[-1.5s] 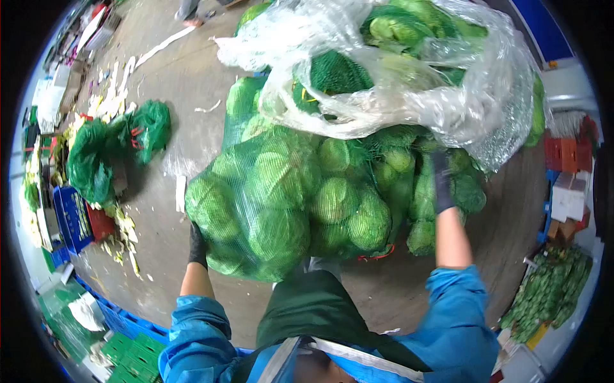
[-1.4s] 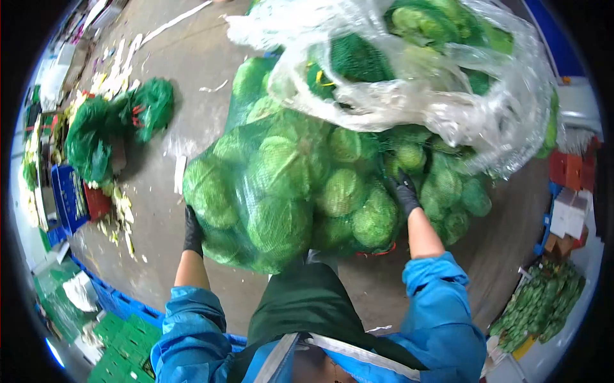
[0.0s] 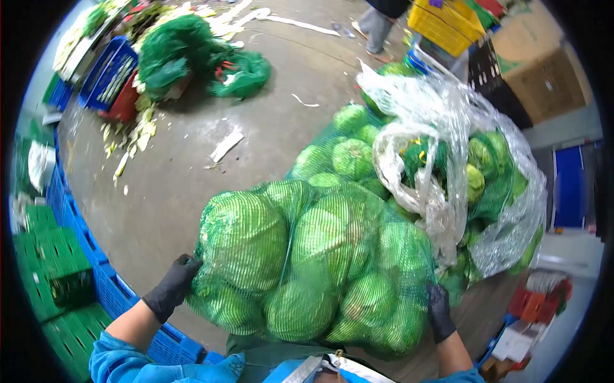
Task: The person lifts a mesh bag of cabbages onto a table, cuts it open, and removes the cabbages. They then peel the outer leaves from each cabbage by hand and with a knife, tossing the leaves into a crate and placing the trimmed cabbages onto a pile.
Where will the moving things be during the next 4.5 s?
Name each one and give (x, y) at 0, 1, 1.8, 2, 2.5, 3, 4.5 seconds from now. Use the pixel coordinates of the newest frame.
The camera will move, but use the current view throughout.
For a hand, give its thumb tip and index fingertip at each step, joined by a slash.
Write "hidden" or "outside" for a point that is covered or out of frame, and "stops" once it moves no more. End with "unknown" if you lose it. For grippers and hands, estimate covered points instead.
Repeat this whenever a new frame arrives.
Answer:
green mesh bag of cabbages: (312, 266) (72, 217) (41, 185) (41, 183) (45, 176) (43, 160) (52, 106)
left hand: (204, 260)/(207, 261) (94, 332)/(90, 328) (40, 261)/(42, 257) (41, 255)/(43, 251) (40, 247)/(41, 242) (30, 222)/(32, 215) (43, 124)/(44, 124)
right hand: (430, 285)/(423, 288) (65, 152)/(75, 156) (41, 136)/(43, 136) (39, 140)/(43, 139) (42, 166)/(45, 162) (47, 209)/(48, 201) (31, 144)/(33, 138)

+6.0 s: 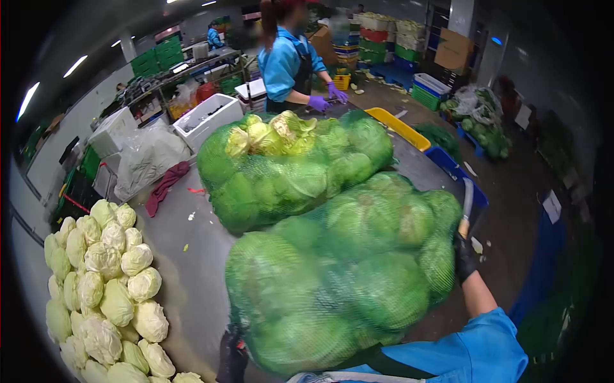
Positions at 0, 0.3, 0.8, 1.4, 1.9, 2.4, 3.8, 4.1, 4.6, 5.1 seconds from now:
green mesh bag of cabbages: (341, 273) (336, 278) (353, 280) (365, 274) (360, 286) stops
curved knife with wooden handle: (466, 211) (445, 204) (474, 201) (474, 206) (468, 316) (455, 332) (459, 337) (458, 337) (458, 338) (478, 309)
left hand: (235, 327)/(237, 321) (220, 321)/(223, 315) (237, 356)/(235, 350) (235, 336)/(230, 332) (233, 327)/(228, 323) (230, 325)/(226, 321) (231, 327)/(226, 323) (232, 327)/(226, 324) (232, 326)/(226, 322) (229, 346)/(210, 342)
right hand: (455, 230)/(451, 226) (436, 226)/(437, 224) (459, 215)/(459, 212) (466, 222)/(465, 217) (467, 315)/(462, 318) (456, 327)/(450, 331) (458, 338)/(454, 343) (457, 338)/(453, 342) (457, 339)/(454, 343) (476, 322)/(468, 317)

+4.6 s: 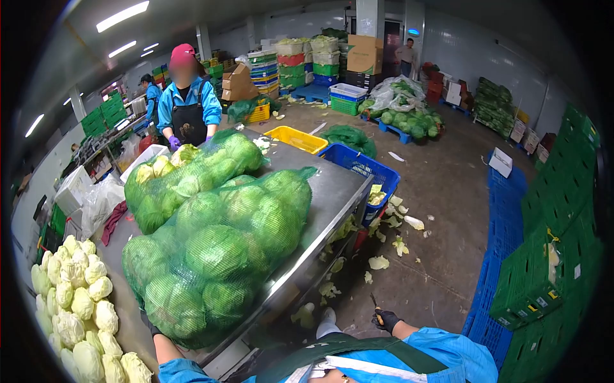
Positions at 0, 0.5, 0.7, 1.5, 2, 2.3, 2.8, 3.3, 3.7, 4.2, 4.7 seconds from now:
green mesh bag of cabbages: (218, 254) (218, 254) (218, 254) (204, 258) (211, 248) (213, 253) (215, 249) (219, 249) (222, 251) (238, 215) (242, 217)
curved knife with wooden handle: (376, 308) (354, 267) (301, 243) (160, 237) (185, 205) (169, 237) (193, 213) (221, 193) (242, 175) hidden hidden
left hand: (149, 301)/(148, 302) (132, 296)/(122, 294) (155, 285)/(134, 276) (159, 284)/(139, 282) (159, 286)/(142, 283) (158, 284)/(142, 283) (159, 286)/(143, 283) (159, 285)/(143, 282) (152, 299)/(138, 292) (212, 212)/(202, 210) (236, 200)/(226, 197)
right hand: (375, 309)/(374, 315) (357, 280)/(348, 277) (304, 259)/(301, 253) (171, 222)/(159, 233) (202, 196)/(185, 203) (179, 221)/(167, 235) (210, 197)/(197, 208) (238, 180)/(222, 190) (247, 170)/(237, 177) (238, 189)/(240, 190) (253, 178)/(251, 177)

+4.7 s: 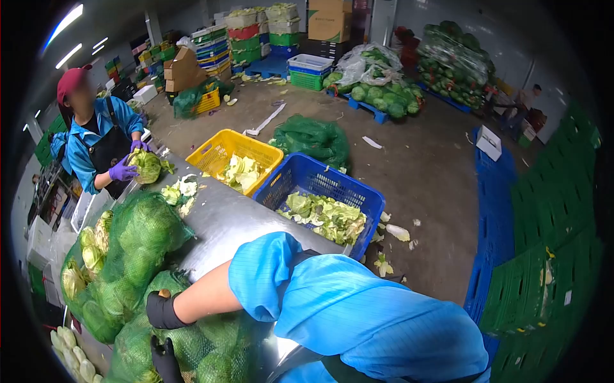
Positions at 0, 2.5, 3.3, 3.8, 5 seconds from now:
green mesh bag of cabbages: (182, 340) (182, 352) (184, 367) (189, 368) (189, 372)
curved knife with wooden handle: hidden (222, 286) (262, 183) (236, 230) (272, 318)
left hand: (165, 341)/(152, 335) (205, 365)/(208, 370) (209, 314)/(214, 330) (235, 313)/(230, 328) (301, 368)/(297, 375)
right hand: (170, 318)/(167, 316) (238, 275)/(224, 284) (264, 188)/(257, 185) (238, 236)/(225, 239) (282, 313)/(275, 312)

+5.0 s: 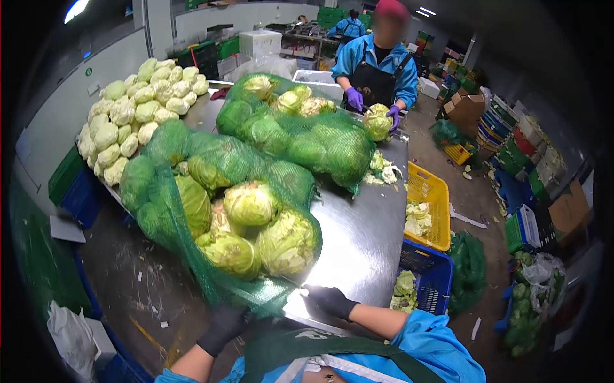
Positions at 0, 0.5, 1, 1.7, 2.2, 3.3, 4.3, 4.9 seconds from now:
curved knife with wooden handle: (301, 287) (295, 291) (316, 290) (349, 285) (343, 273) (365, 267) (514, 311) (388, 285)
large pale green cabbage: (287, 244) (287, 244) (287, 244) (287, 244) (294, 241) (315, 263) (390, 277) (378, 272)
left hand: (254, 317)/(244, 314) (255, 326)/(255, 317) (231, 322)/(230, 315) (260, 263)/(253, 246) (286, 231)/(270, 222) (297, 246)/(284, 238) (392, 285)/(399, 252) (373, 281)/(367, 252)
right hand: (309, 296)/(308, 289) (302, 299)/(301, 293) (326, 296)/(323, 293) (341, 300)/(345, 298) (327, 287)/(328, 279) (355, 272)/(355, 262) (498, 310)/(501, 305) (381, 289)/(385, 287)

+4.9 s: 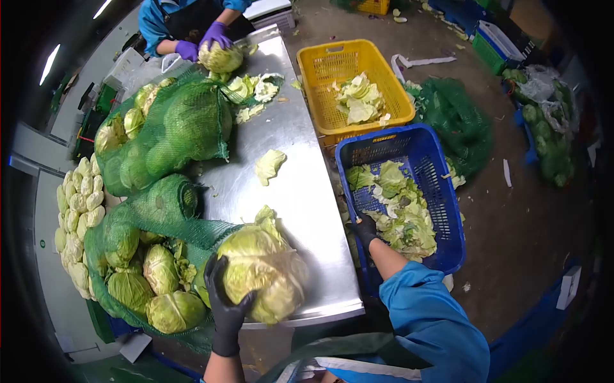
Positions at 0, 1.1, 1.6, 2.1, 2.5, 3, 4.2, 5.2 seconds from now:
curved knife with wooden handle: (355, 213) (369, 219) (366, 236) (321, 268) (352, 228) (346, 258) (340, 260) (380, 280)
large pale green cabbage: (261, 273) (259, 278) (255, 283) (258, 284) (301, 269) (313, 256) (296, 261) (276, 277)
left hand: (257, 291)/(225, 261) (257, 288)/(227, 260) (261, 297)/(223, 261) (245, 290)/(219, 257) (304, 279)/(275, 233) (317, 263)/(297, 221) (292, 251)/(274, 221) (273, 277)/(237, 249)
right hand: (348, 224)/(354, 216) (363, 230)/(365, 226) (361, 246)/(363, 247) (313, 273)/(309, 273) (349, 248)/(358, 235) (350, 282)/(353, 256) (345, 265)/(344, 253) (375, 291)/(377, 281)

